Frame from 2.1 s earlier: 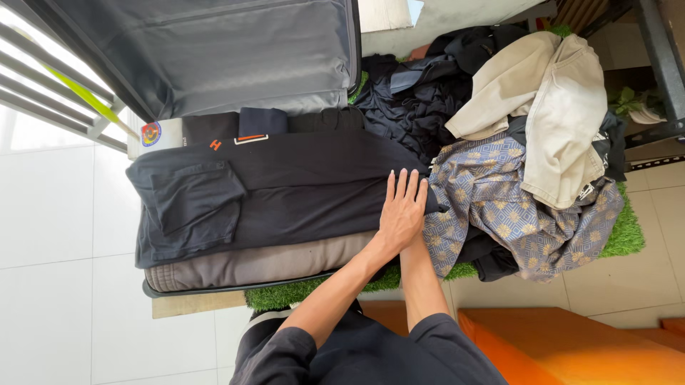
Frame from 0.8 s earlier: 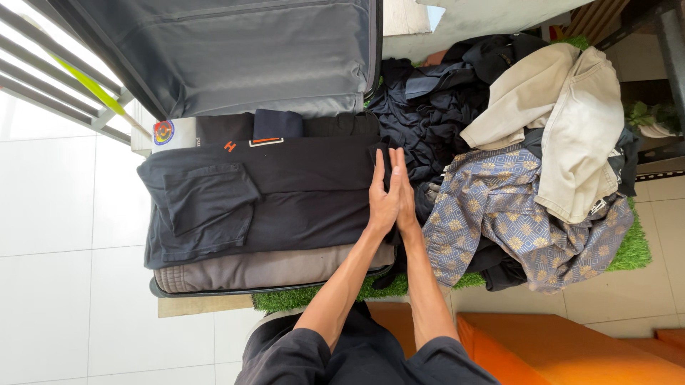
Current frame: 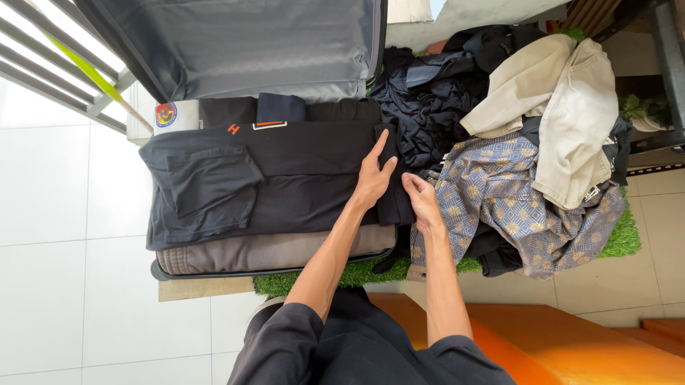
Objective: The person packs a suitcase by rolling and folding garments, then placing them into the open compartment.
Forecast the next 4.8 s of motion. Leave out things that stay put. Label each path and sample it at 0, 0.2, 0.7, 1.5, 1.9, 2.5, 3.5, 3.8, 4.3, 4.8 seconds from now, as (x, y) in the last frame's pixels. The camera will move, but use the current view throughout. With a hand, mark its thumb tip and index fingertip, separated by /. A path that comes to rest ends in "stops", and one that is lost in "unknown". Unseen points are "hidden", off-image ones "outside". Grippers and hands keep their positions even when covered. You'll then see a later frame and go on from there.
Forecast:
black Harley-Davidson T-shirt: (276, 182) (275, 183) (274, 187) (270, 185) (275, 188) (262, 186) (268, 186) (268, 187) (254, 191) (256, 188)
left hand: (395, 161)/(387, 132) (392, 161)/(379, 133) (414, 151)/(385, 149) (353, 132)/(360, 138) (347, 133)/(362, 138) (368, 156)/(358, 126) (363, 227)/(345, 193) (355, 227)/(342, 197) (328, 162)/(318, 153) (317, 146)/(319, 150)
right hand: (405, 177)/(398, 174) (398, 179)/(396, 165) (382, 187)/(398, 159) (353, 231)/(372, 197) (348, 237)/(352, 211) (353, 232)/(360, 205) (359, 165)/(378, 156) (353, 170)/(374, 162) (330, 179)/(344, 155) (306, 212)/(318, 189)

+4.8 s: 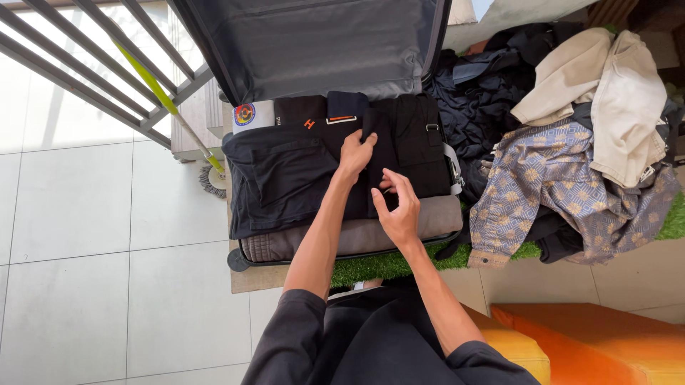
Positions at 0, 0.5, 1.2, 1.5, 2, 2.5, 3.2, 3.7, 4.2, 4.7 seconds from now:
black Harley-Davidson T-shirt: (316, 176) (311, 175) (318, 175) (315, 176) (314, 179) (314, 176) (308, 177) (294, 182) stops
left hand: (374, 135)/(373, 140) (366, 133)/(361, 128) (393, 150)/(375, 121) (386, 148)/(370, 123) (341, 171)/(311, 147) (359, 196)/(343, 168) (350, 200)/(350, 196) (313, 155)/(299, 136) (317, 139)/(315, 121) (331, 147)/(319, 126)
right hand: (374, 190)/(385, 169) (361, 214)/(371, 183) (371, 224)/(367, 202) (403, 194)/(402, 182) (388, 167)/(396, 162) (377, 167)/(383, 150) (348, 178)/(362, 148) (316, 219)/(317, 197) (322, 227)/(334, 194) (326, 242)/(322, 227)

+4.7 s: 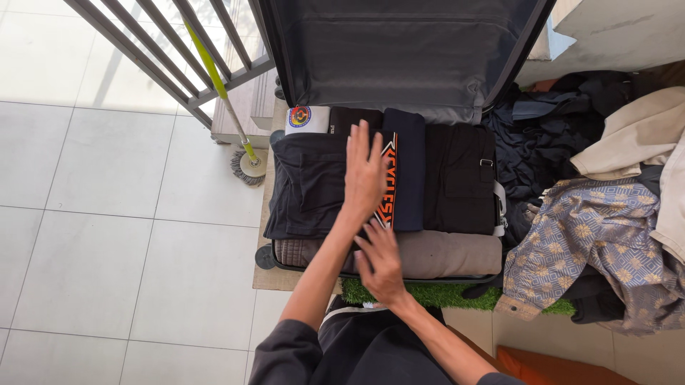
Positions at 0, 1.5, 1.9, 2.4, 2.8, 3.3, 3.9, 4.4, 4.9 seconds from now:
black Harley-Davidson T-shirt: (337, 184) (368, 193) (368, 191) (356, 187) (347, 190) (344, 191) (341, 192) (346, 190) (349, 192)
left hand: (384, 157)/(377, 134) (431, 222)/(413, 181) (426, 222)/(399, 182) (388, 233)/(374, 195) (366, 228)/(350, 210) (379, 221)/(357, 194) (396, 218)/(354, 189) (389, 215)/(349, 187) (391, 221)/(350, 193)
right hand: (359, 251)/(359, 235) (421, 174)/(423, 170) (419, 175)/(424, 166) (399, 174)/(400, 154) (376, 181)/(375, 161) (359, 176)/(351, 157) (352, 151)/(348, 127) (391, 173)/(398, 159) (378, 182)/(384, 168)

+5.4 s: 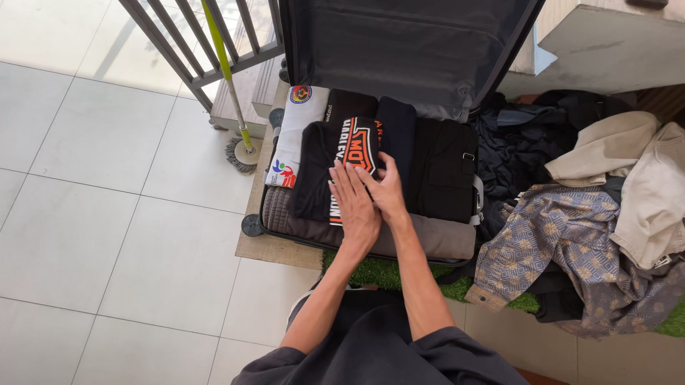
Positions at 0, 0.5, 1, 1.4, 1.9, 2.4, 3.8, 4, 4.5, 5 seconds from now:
black Harley-Davidson T-shirt: (340, 171) (340, 169) (329, 177) (327, 180) (363, 187) (409, 176) (422, 164) (421, 164) (424, 156) (428, 159)
left hand: (369, 199)/(346, 165) (344, 200)/(323, 165) (319, 195)/(301, 176) (314, 199)/(305, 181) (353, 210)/(345, 189) (370, 136)/(417, 147) (436, 128)/(428, 115) (433, 130)/(422, 124) (468, 146)/(466, 118) (461, 163)/(465, 145)
right hand: (359, 169)/(377, 153) (340, 176)/(356, 151) (347, 182)/(355, 174) (332, 196)/(349, 182) (364, 196)/(376, 171) (420, 185)/(425, 159) (422, 188)/(447, 164) (417, 189)/(445, 164) (420, 186)/(446, 170) (420, 187)/(450, 166)

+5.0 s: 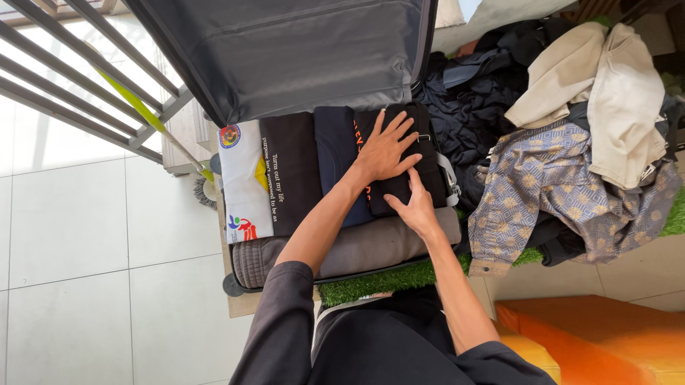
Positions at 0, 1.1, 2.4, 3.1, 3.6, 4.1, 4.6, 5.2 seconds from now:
black Harley-Davidson T-shirt: (383, 163) (372, 167) (374, 169) (393, 174) (398, 173) (408, 168) (416, 163) (429, 142)
left hand: (417, 157)/(415, 134) (345, 120)/(341, 116) (384, 154)/(368, 121) (405, 160)/(391, 128) stops
right hand: (384, 196)/(408, 162) (361, 172)/(359, 152) (379, 179)/(404, 155) (389, 202)/(403, 173) (399, 195)/(402, 178) (405, 183)/(406, 178) (407, 185)/(406, 181) (455, 134)/(454, 130)

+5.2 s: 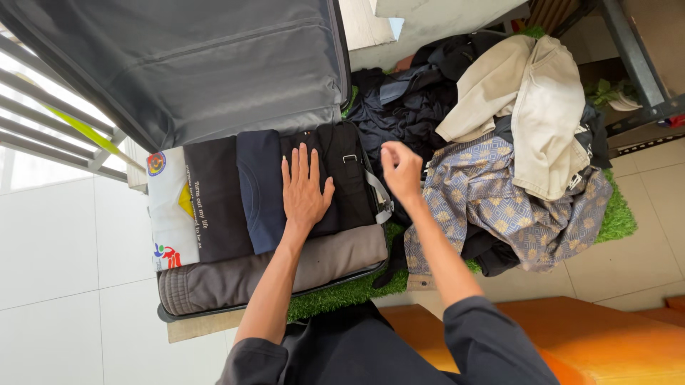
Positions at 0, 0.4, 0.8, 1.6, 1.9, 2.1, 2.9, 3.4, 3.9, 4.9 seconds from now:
dark navy-black garment: (400, 126) (400, 126) (403, 138) (422, 205) (420, 212) (425, 198) (426, 183) (402, 202) (381, 213) (366, 210)
left hand: (330, 180)/(313, 151) (329, 178)/(313, 149) (329, 178)/(314, 149) (389, 181)/(402, 183) (402, 177)/(387, 182) (436, 205)/(425, 198) (370, 174)/(360, 166) (328, 190)/(310, 188) (285, 239)/(267, 223) (309, 187)/(314, 186)
right hand: (383, 150)/(383, 145) (418, 142)/(418, 123) (448, 131)/(449, 128) (469, 204)/(431, 194) (465, 226)/(448, 222) (452, 229)/(464, 214) (519, 170)/(519, 157) (516, 172)/(511, 162) (481, 152)/(478, 148) (460, 192)/(450, 176)

